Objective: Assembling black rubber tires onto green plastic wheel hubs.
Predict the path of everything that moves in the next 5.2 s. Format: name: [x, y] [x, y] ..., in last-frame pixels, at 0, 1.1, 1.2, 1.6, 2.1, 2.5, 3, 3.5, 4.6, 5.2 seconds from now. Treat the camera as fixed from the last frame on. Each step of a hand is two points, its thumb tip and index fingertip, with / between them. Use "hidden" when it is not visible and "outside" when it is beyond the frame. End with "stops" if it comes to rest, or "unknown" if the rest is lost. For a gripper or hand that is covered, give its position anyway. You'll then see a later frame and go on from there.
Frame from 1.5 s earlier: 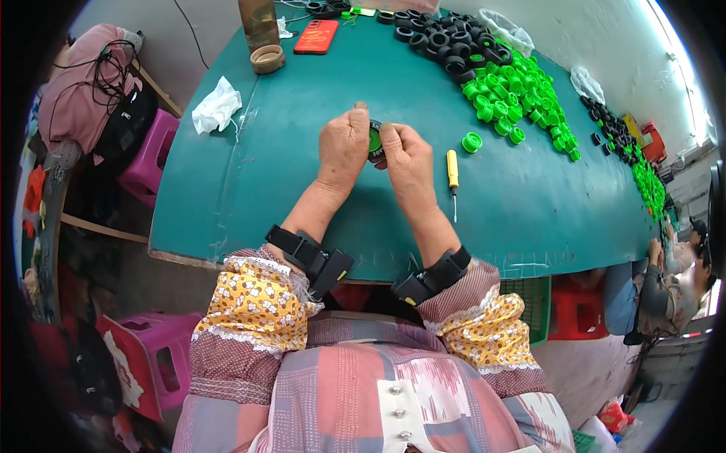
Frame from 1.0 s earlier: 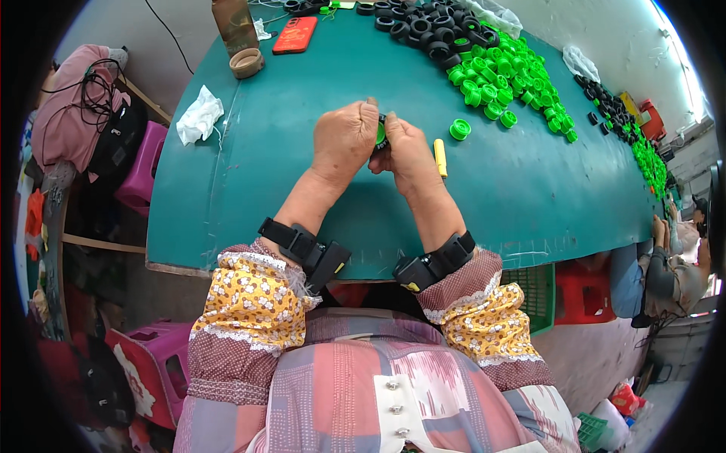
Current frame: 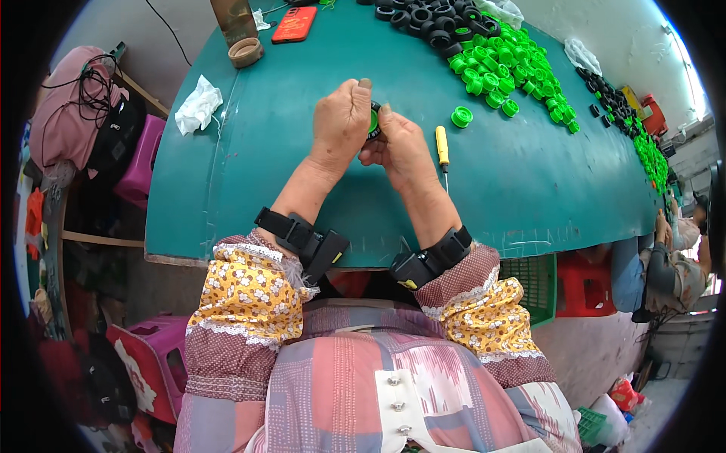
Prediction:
black tire on green hub: [373, 121] [369, 121] [373, 123] [383, 125] [371, 119] [367, 121] [352, 124] [353, 118] [374, 122] [360, 95]
left hand: [367, 81]/[363, 101] [355, 84]/[363, 108] [358, 86]/[367, 109] [368, 93]/[375, 111] [361, 95]/[373, 112] [355, 99]/[363, 109] [344, 95]/[347, 116] [331, 94]/[346, 108] [360, 99]/[368, 116] [349, 67]/[357, 85]
right hand: [386, 105]/[368, 123] [386, 100]/[370, 125] [390, 100]/[372, 125] [400, 101]/[378, 123] [399, 104]/[378, 120] [381, 121]/[377, 123] [359, 112]/[352, 125] [368, 97]/[354, 120] [392, 117]/[373, 134] [368, 84]/[359, 93]

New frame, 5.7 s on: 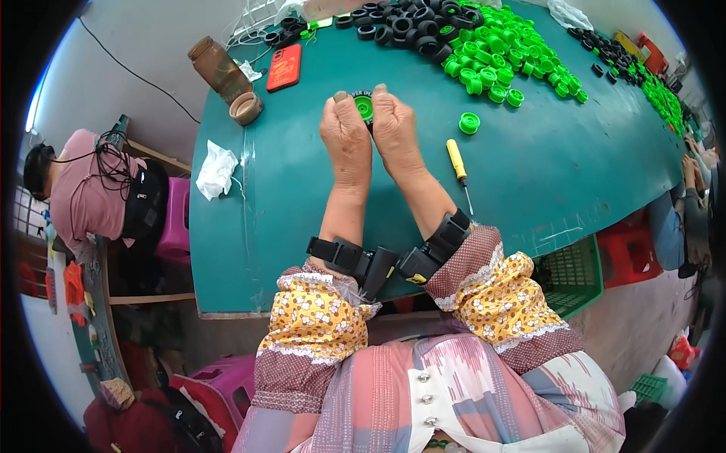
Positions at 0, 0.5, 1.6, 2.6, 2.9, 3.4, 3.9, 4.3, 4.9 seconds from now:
black tire on green hub: [363, 109] [361, 137] [358, 129] [373, 159] [325, 159] [345, 165] [350, 170] [341, 161] [338, 154]
yellow-handled screwdriver: [461, 174] [461, 174] [461, 174] [459, 173] [458, 172] [403, 118] [382, 150] [389, 144] [364, 162]
left hand: [341, 94]/[358, 109] [343, 112]/[353, 127] [342, 117]/[361, 121] [347, 146]/[382, 134] [322, 151]/[333, 144] [340, 158]/[356, 146] [356, 163]/[365, 160] [344, 154]/[353, 144] [354, 155]/[346, 136]
right hand: [378, 86]/[366, 112] [359, 133]/[360, 129] [366, 117]/[358, 124] [380, 179]/[377, 129] [453, 162]/[467, 146] [412, 95]/[407, 97] [389, 137]/[382, 105] [392, 157]/[387, 144] [369, 169]/[358, 150]

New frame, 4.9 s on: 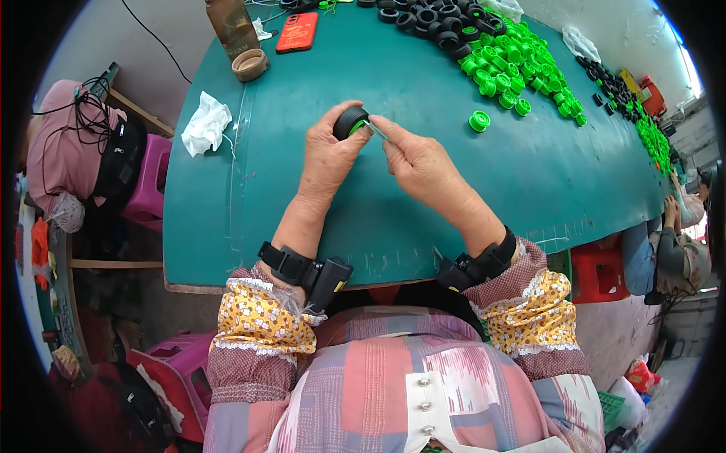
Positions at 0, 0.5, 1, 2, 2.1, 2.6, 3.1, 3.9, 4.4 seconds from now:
black tire on green hub: [352, 125] [352, 128] [355, 126] [349, 129] [348, 129] [350, 128] [360, 137] [364, 136] [366, 135]
yellow-handled screwdriver: [382, 136] [380, 126] [377, 116] [361, 130] [360, 129] [364, 128] [374, 139] [379, 141] [407, 169]
left hand: [370, 128]/[363, 108] [370, 130]/[363, 109] [375, 129]/[368, 109] [365, 128]/[361, 117] [364, 128]/[361, 117] [367, 127]/[361, 116] [366, 137]/[363, 118] [368, 139]/[365, 118] [378, 143]/[375, 124]
right hand: [387, 144]/[376, 124] [398, 157]/[383, 129] [400, 145]/[383, 119] [389, 154]/[372, 133] [390, 156]/[373, 133] [389, 151]/[373, 129] [404, 158]/[384, 137] [388, 147]/[376, 131] [393, 149]/[383, 124]

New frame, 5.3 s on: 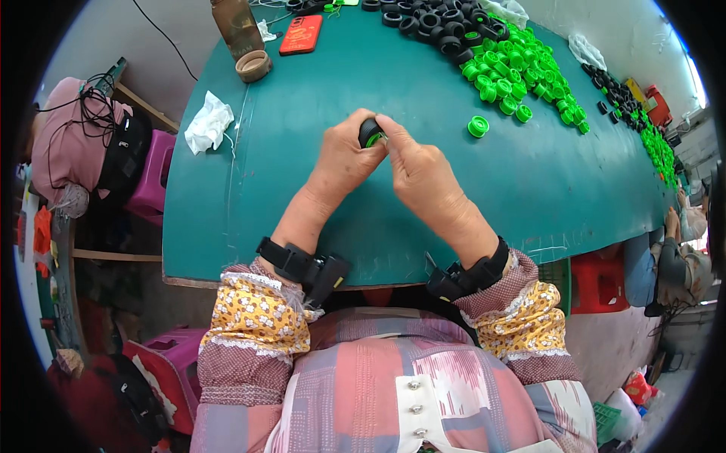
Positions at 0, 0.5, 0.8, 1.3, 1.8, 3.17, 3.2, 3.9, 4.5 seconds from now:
black tire on green hub: [371, 134] [397, 131] [402, 132] [393, 133] [390, 139] [390, 148] [390, 147] [352, 125] [368, 136]
yellow-handled screwdriver: [386, 142] [416, 141] [425, 142] [419, 144] [410, 149] [415, 157] [415, 155] [432, 123] [469, 118]
left hand: [387, 137]/[380, 123] [403, 140]/[399, 125] [409, 142]/[406, 124] [402, 142]/[402, 123] [398, 149]/[397, 127] [402, 158]/[398, 145] [403, 158]/[400, 146] [329, 110]/[357, 120] [359, 113]/[369, 119]
right hand: [393, 148]/[384, 120] [417, 143]/[414, 120] [423, 147]/[418, 125] [418, 146]/[413, 121] [410, 155]/[408, 130] [414, 161]/[410, 133] [415, 161]/[410, 133] [440, 137]/[438, 128] [376, 114]/[369, 140]

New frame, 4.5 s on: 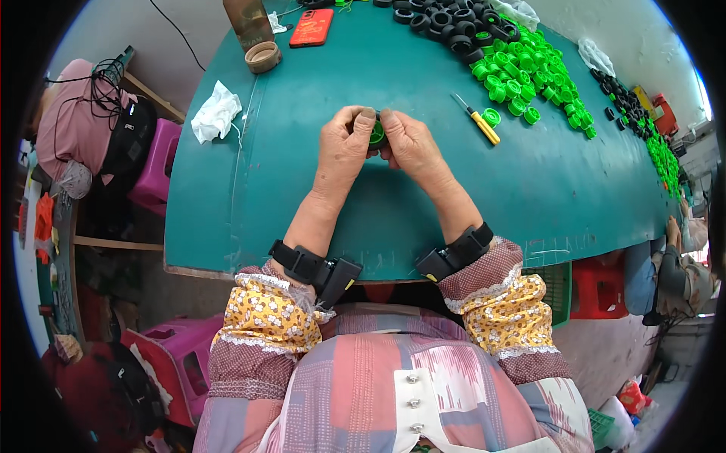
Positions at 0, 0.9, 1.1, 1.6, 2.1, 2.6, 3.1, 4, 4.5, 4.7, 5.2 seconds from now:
black tire on green hub: [375, 131] [373, 134] [362, 126] [373, 140] [355, 124] [379, 127] [390, 133] [377, 125] [383, 131] [386, 133] [375, 121]
left hand: [368, 108]/[377, 115] [360, 110]/[375, 129] [348, 110]/[365, 122] [369, 118]/[367, 119] [345, 111]/[355, 116] [370, 117]/[377, 119] [381, 124]/[386, 123] [375, 119]/[376, 125] [391, 132]/[386, 130] [392, 133]/[387, 131] [371, 117]/[380, 122]
right hand: [384, 110]/[376, 136] [385, 114]/[377, 122] [385, 111]/[372, 128] [377, 113]/[373, 134] [373, 117]/[361, 138] [396, 106]/[386, 133] [402, 108]/[389, 133] [400, 103]/[383, 123] [399, 107]/[389, 129] [403, 105]/[387, 131] [380, 134]/[387, 111]

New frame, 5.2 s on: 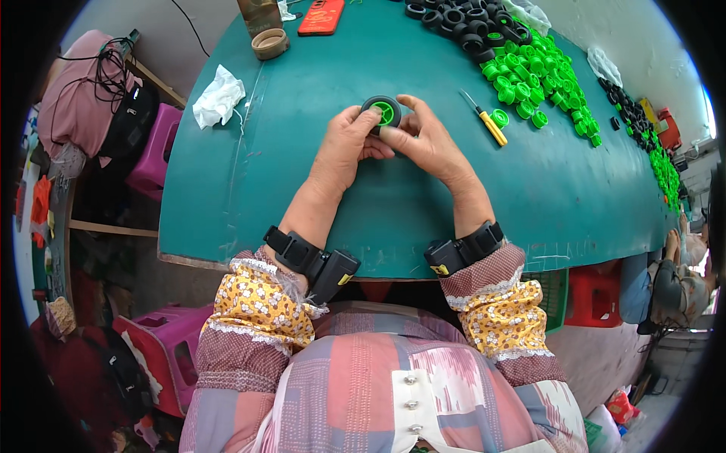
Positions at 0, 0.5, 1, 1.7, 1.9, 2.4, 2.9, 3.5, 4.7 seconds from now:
black tire on green hub: [381, 114] [440, 132] [460, 154] [434, 141] [427, 141] [427, 148] [436, 152] [426, 139] [424, 140]
left hand: [378, 110]/[386, 115] [421, 112]/[437, 131] [457, 148]/[462, 154] [412, 115]/[437, 127] [407, 110]/[432, 121] [427, 141]/[438, 147] [425, 151]/[439, 161] [426, 129]/[435, 132] [406, 117]/[415, 130]
right hand: [386, 128]/[394, 105] [438, 162]/[447, 118] [451, 179]/[467, 142] [416, 164]/[432, 126] [410, 165]/[428, 125] [413, 171]/[423, 136] [422, 175]/[430, 131] [411, 166]/[425, 128] [413, 163]/[433, 124]

